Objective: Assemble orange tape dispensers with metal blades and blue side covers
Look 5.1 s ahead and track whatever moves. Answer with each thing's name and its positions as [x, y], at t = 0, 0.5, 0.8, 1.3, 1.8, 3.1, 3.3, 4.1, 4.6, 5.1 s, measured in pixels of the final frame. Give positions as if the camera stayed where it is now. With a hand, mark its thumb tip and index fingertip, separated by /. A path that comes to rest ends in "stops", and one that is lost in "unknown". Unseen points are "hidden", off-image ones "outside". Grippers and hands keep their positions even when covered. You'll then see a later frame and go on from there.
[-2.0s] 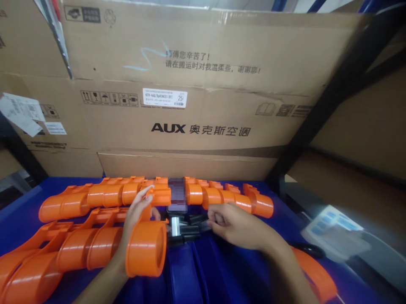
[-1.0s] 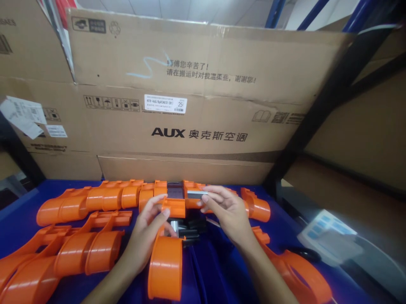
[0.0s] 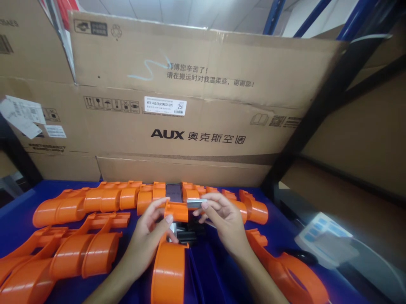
orange tape dispenser body: [169, 259] [169, 258] [169, 259] [162, 253] [166, 255] [165, 261] [163, 257] [164, 257] [179, 264] [171, 263]
metal blade: [196, 203] [196, 204] [194, 205] [185, 197] [186, 199] [180, 205] [174, 199] [175, 201] [182, 206] [178, 204]
black roller: hidden hidden hidden hidden hidden hidden [201, 225] [205, 218] [184, 212] [177, 210]
left hand: [171, 213]/[169, 199] [170, 211]/[167, 197] [171, 214]/[169, 199] [164, 206]/[158, 194] [168, 210]/[162, 199] [172, 213]/[169, 202] [168, 209]/[163, 198] [168, 213]/[164, 199] [179, 224]/[173, 204] [174, 220]/[169, 201]
right hand: [202, 202]/[202, 197] [202, 203]/[202, 199] [199, 204]/[199, 201] [202, 207]/[197, 196] [203, 208]/[198, 200] [204, 205]/[196, 199] [204, 217]/[198, 215] [205, 216]/[199, 215] [197, 219]/[192, 216] [210, 208]/[202, 202]

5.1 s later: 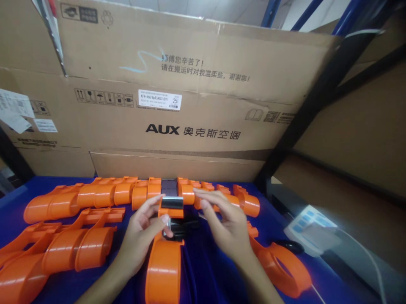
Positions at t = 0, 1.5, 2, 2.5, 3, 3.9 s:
small blue plastic insert: hidden [207, 220] [201, 207] [190, 207] [188, 217] [181, 220]
left hand: [169, 213]/[164, 195] [165, 209]/[162, 194] [168, 213]/[162, 196] [170, 213]/[168, 205] [169, 211]/[166, 201] [172, 214]/[168, 202]
right hand: [203, 201]/[196, 195] [217, 221]/[222, 229] [203, 205]/[214, 208] [191, 209]/[188, 203] [186, 216]/[187, 214] [183, 222]/[189, 228]

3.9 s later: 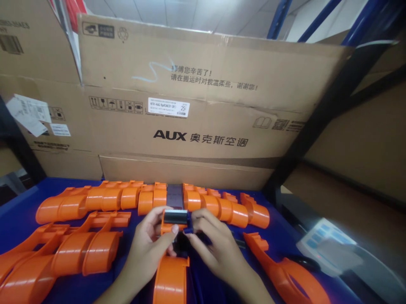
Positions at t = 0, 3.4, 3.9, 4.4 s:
orange tape dispenser body: [171, 268] [176, 264] [187, 252] [189, 256]
small blue plastic insert: [188, 229] [163, 212] [164, 222] [166, 228]
blue side cover: hidden [187, 223] [198, 226] [196, 228]
left hand: [179, 222]/[175, 209] [163, 214]/[169, 204] [167, 223]/[161, 202] [167, 233]/[159, 202]
right hand: [190, 230]/[196, 237] [194, 229]/[190, 214] [194, 233]/[190, 213] [194, 236]/[191, 216]

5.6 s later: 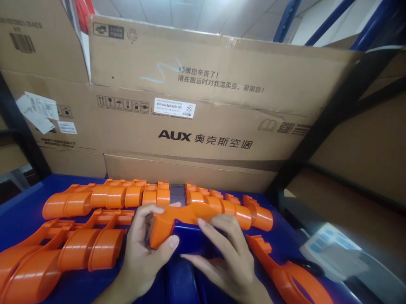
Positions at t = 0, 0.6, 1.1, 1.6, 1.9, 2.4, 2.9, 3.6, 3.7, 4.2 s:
orange tape dispenser body: [181, 218] [179, 217] [199, 221] [179, 216] [86, 168] [45, 191] [47, 194] [49, 200] stops
metal blade: hidden hidden [227, 180] [207, 170] [112, 139] hidden hidden hidden hidden hidden
black roller: hidden hidden [220, 187] [201, 175] [110, 144] hidden hidden hidden hidden hidden
blue side cover: [194, 239] [199, 240] [226, 212] [204, 205] [109, 162] [90, 175] [73, 186] stops
orange tape dispenser body: [58, 204] [58, 204] [58, 204] [58, 204] [58, 204] [58, 204] [59, 205] [135, 201] [164, 223] [189, 241]
left hand: [173, 233]/[159, 211] [175, 239]/[161, 203] [190, 257]/[181, 207] [170, 243]/[164, 200] [88, 181]/[76, 158] [55, 185]/[52, 182] [72, 204]/[76, 190] [128, 218]/[147, 191] [153, 241]/[180, 218] [178, 223]/[186, 188]

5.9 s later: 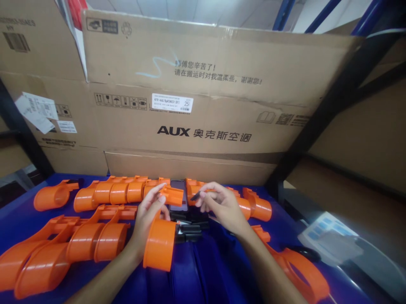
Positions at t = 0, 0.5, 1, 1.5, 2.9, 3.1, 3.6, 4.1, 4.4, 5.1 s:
orange tape dispenser body: [161, 233] [170, 239] [173, 240] [173, 239] [175, 239] [175, 242] [167, 244] [167, 244] [173, 248] [183, 254]
metal blade: [197, 195] [201, 192] [200, 195] [199, 197] [183, 192] [181, 193] [178, 192] [177, 192] [182, 197] [185, 199]
black roller: hidden hidden hidden hidden hidden hidden [198, 229] [199, 219] [203, 192] [190, 205]
left hand: [164, 194]/[165, 185] [172, 198]/[170, 189] [173, 199]/[169, 189] [172, 200]/[169, 187] [173, 202]/[166, 188] [175, 206]/[169, 190] [171, 200]/[168, 188] [170, 200]/[167, 188] [176, 204]/[172, 193] [182, 214]/[178, 196]
right hand: [201, 191]/[201, 192] [205, 194]/[204, 189] [203, 196]/[201, 192] [202, 197]/[199, 194] [196, 203]/[192, 192] [197, 205]/[189, 195] [194, 232]/[194, 226] [197, 220]/[196, 217] [207, 197]/[207, 192] [198, 208]/[193, 202]

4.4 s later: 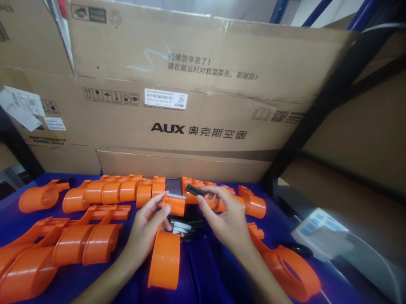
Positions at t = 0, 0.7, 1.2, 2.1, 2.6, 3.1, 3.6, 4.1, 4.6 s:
orange tape dispenser body: [166, 247] [176, 254] [173, 253] [173, 253] [172, 255] stops
black roller: [197, 191] [183, 204] [177, 204] [175, 205] [176, 206] [176, 206] [176, 207] [175, 206] [171, 204]
small blue plastic insert: hidden hidden hidden hidden hidden hidden [221, 217] [203, 207] [190, 205]
left hand: [169, 203]/[167, 191] [175, 213]/[172, 195] [176, 208]/[170, 186] [175, 213]/[168, 192] [175, 214]/[169, 192] [175, 213]/[169, 193] [175, 214]/[169, 195] [175, 213]/[170, 196] [174, 209]/[170, 198]
right hand: [201, 196]/[201, 191] [191, 207]/[186, 201] [212, 188]/[209, 193] [212, 222]/[208, 220] [212, 220]/[208, 225] [209, 219]/[218, 224] [222, 220]/[223, 217] [205, 210]/[210, 207] [194, 203]/[188, 201]

